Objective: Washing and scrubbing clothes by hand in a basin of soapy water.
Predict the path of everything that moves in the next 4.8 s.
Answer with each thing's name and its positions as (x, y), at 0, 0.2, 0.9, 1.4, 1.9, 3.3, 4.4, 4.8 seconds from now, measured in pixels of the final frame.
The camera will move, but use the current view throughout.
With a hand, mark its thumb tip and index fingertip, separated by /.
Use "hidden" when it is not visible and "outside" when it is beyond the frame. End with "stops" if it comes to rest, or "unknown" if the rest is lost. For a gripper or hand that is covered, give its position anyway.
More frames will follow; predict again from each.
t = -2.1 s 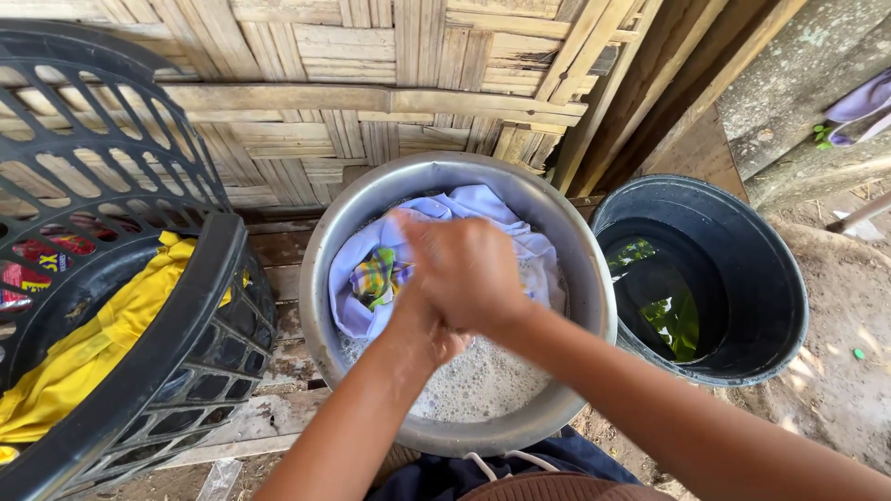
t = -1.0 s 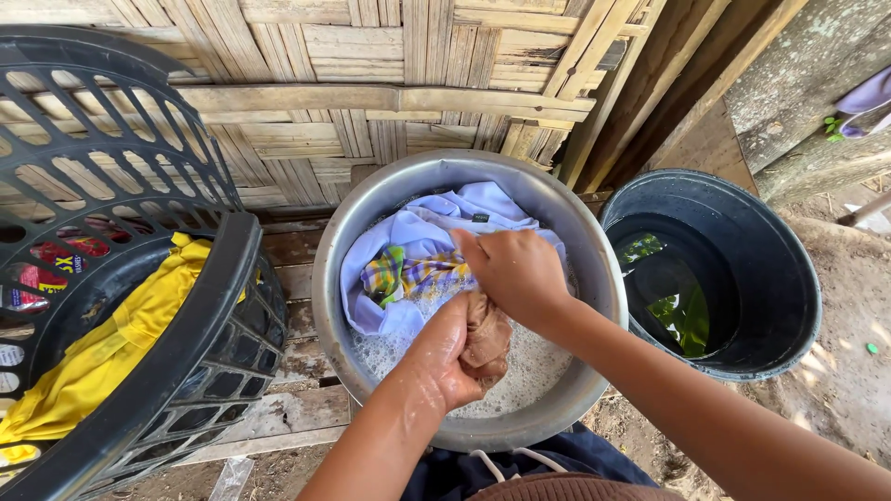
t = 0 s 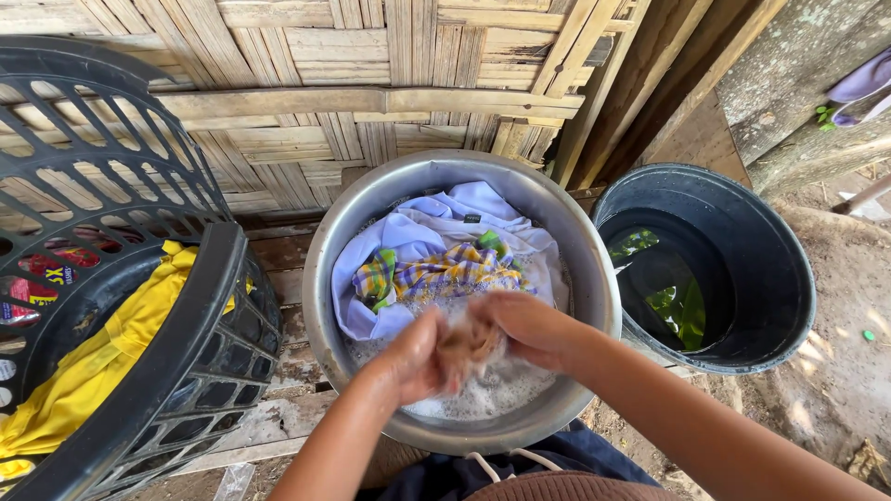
small beige cloth: (466, 341) (438, 271) (470, 291) (472, 303) (478, 359) (460, 234) (453, 310) (459, 333)
left hand: (454, 319)/(478, 346) (450, 251)/(447, 273) (457, 241)/(449, 272) (443, 258)/(463, 287) (416, 360)/(402, 322) (478, 251)/(494, 251) (435, 267)/(452, 295) (423, 301)/(426, 318)
right hand: (471, 311)/(467, 323) (386, 339)/(422, 346) (445, 221)/(469, 238) (467, 257)/(482, 274) (525, 343)/(524, 330) (445, 244)/(467, 268) (449, 262)/(462, 279) (477, 322)/(472, 330)

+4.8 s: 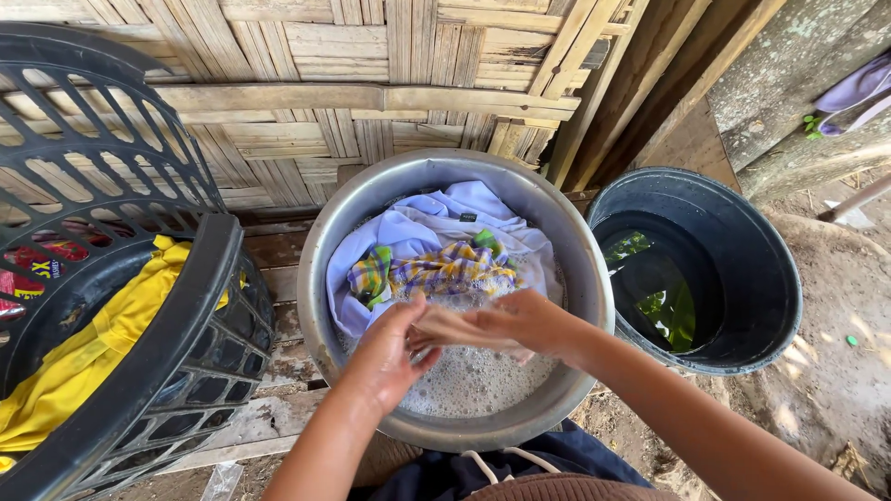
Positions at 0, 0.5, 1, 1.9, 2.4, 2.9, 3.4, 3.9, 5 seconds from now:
small beige cloth: (457, 330) hidden hidden hidden (481, 346) (477, 348) (425, 254) (475, 256) (432, 263)
left hand: (421, 298)/(423, 314) (433, 378)/(433, 366) (430, 253)/(465, 270) (445, 256)/(462, 262) (473, 327)/(455, 329) (450, 313)/(450, 331) (437, 207)/(459, 224) (469, 205)/(478, 213) (428, 209)/(442, 227)
right hand: (475, 319)/(470, 327) (498, 354)/(503, 345) (432, 270)/(435, 289) (413, 291)/(425, 293) (490, 337)/(495, 348) (470, 331)/(465, 333) (426, 248)/(430, 233) (457, 194)/(457, 180) (420, 248)/(434, 255)

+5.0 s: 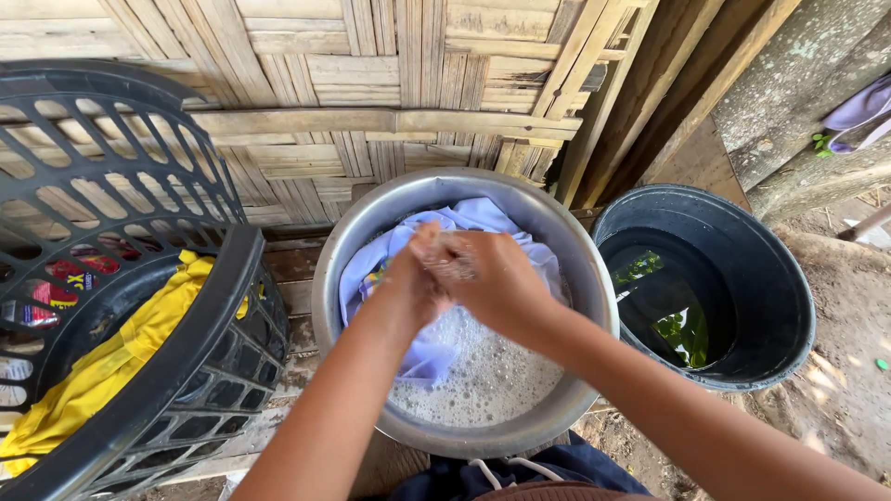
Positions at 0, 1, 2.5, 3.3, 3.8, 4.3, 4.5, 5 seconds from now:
small beige cloth: (440, 271) (473, 349) (470, 291) (484, 203) (468, 225) (483, 255) (466, 264) (475, 234)
left hand: (436, 222)/(450, 239) (461, 367)/(452, 345) (467, 228)/(478, 246) (460, 216)/(480, 198) (444, 154)/(463, 166) (453, 159)/(483, 179) (445, 169)/(470, 187) (441, 151)/(480, 164)
right hand: (427, 255)/(441, 262) (484, 352)/(493, 346) (446, 221)/(466, 245) (501, 177)/(471, 166) (508, 179)/(485, 207) (460, 154)/(486, 199) (434, 189)/(474, 228) (467, 132)/(495, 181)

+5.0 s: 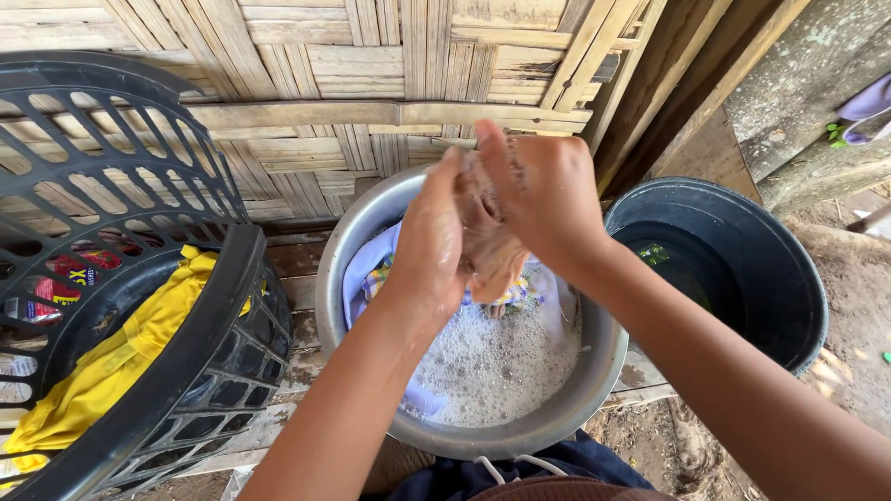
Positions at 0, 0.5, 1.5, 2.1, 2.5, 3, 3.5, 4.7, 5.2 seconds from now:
small beige cloth: (487, 239) (498, 239) hidden hidden (499, 227) (471, 224) (461, 243) (465, 242) (474, 237)
left hand: (452, 153)/(493, 166) (484, 176)/(504, 182) (450, 181)/(484, 202) (439, 171)/(464, 190) (471, 189)/(486, 220) (437, 195)/(439, 206) (427, 168)/(458, 198) (435, 185)/(456, 203) (437, 219)/(456, 236)
right hand: (480, 134)/(508, 185) (510, 131)/(473, 199) (415, 268)/(425, 272) (441, 208)/(447, 202) (515, 151)/(505, 185) (513, 189)/(466, 194) (437, 189)/(474, 222) (444, 185)/(452, 207) (504, 163)/(487, 192)

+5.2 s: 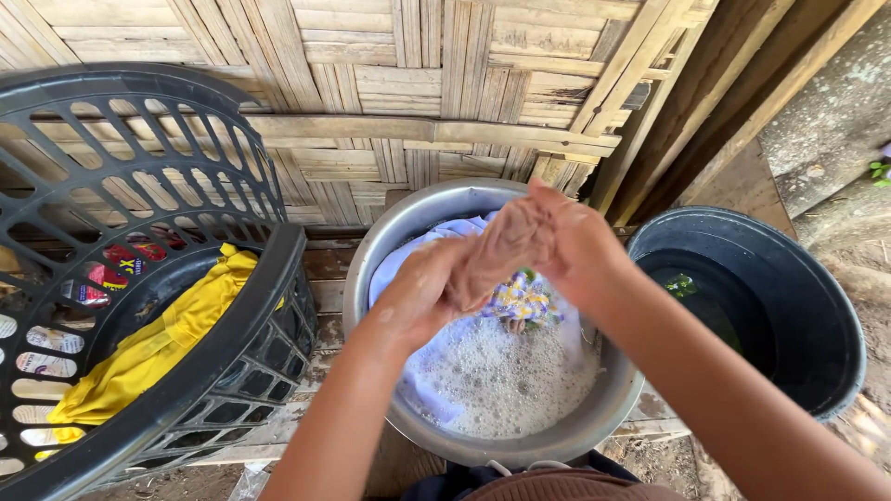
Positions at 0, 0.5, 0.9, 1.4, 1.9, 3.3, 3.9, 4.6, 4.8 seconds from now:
small beige cloth: (498, 250) (451, 263) (485, 282) (455, 268) hidden (484, 295) (527, 250) (518, 283) (522, 295)
left hand: (464, 231)/(481, 249) (433, 230)/(448, 252) (453, 236)/(454, 272) (447, 237)/(450, 265) (462, 262)/(464, 281) (474, 235)/(507, 253) (477, 269)/(482, 283) (479, 291)/(487, 282) (462, 303)/(472, 292)
right hand: (530, 182)/(513, 209) (414, 294)/(432, 304) (505, 240)/(498, 247) (421, 312)/(423, 312) (455, 286)/(458, 283) (475, 269)/(495, 289) (561, 171)/(540, 198) (516, 262)/(545, 263) (557, 281)/(576, 268)

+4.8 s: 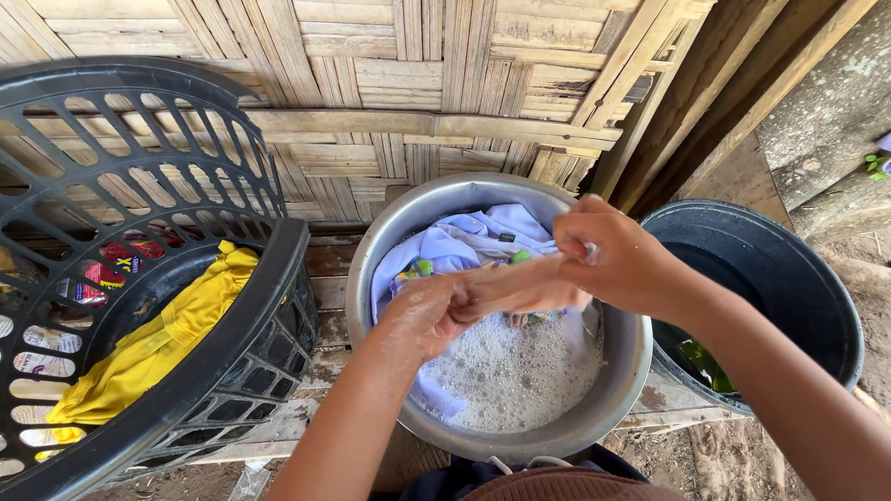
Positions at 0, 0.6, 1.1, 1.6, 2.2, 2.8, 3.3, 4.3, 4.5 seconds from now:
small beige cloth: (526, 285) (482, 259) (482, 259) (495, 257) (538, 214) (510, 238) (477, 261) (490, 232) (482, 282)
left hand: (466, 294)/(476, 283) (471, 223)/(489, 238) (450, 242)/(468, 237) (437, 290)/(445, 291) (492, 263)/(510, 277) (416, 239)/(427, 229) (414, 235)/(434, 232) (496, 224)/(502, 231) (496, 216)/(504, 223)
right hand: (563, 271)/(582, 257) (484, 293)/(472, 286) (514, 245)/(494, 244) (547, 211)/(525, 211) (595, 163)/(569, 154) (587, 199)/(554, 203) (554, 203)/(523, 219) (446, 271)/(450, 263) (463, 231)/(478, 236)

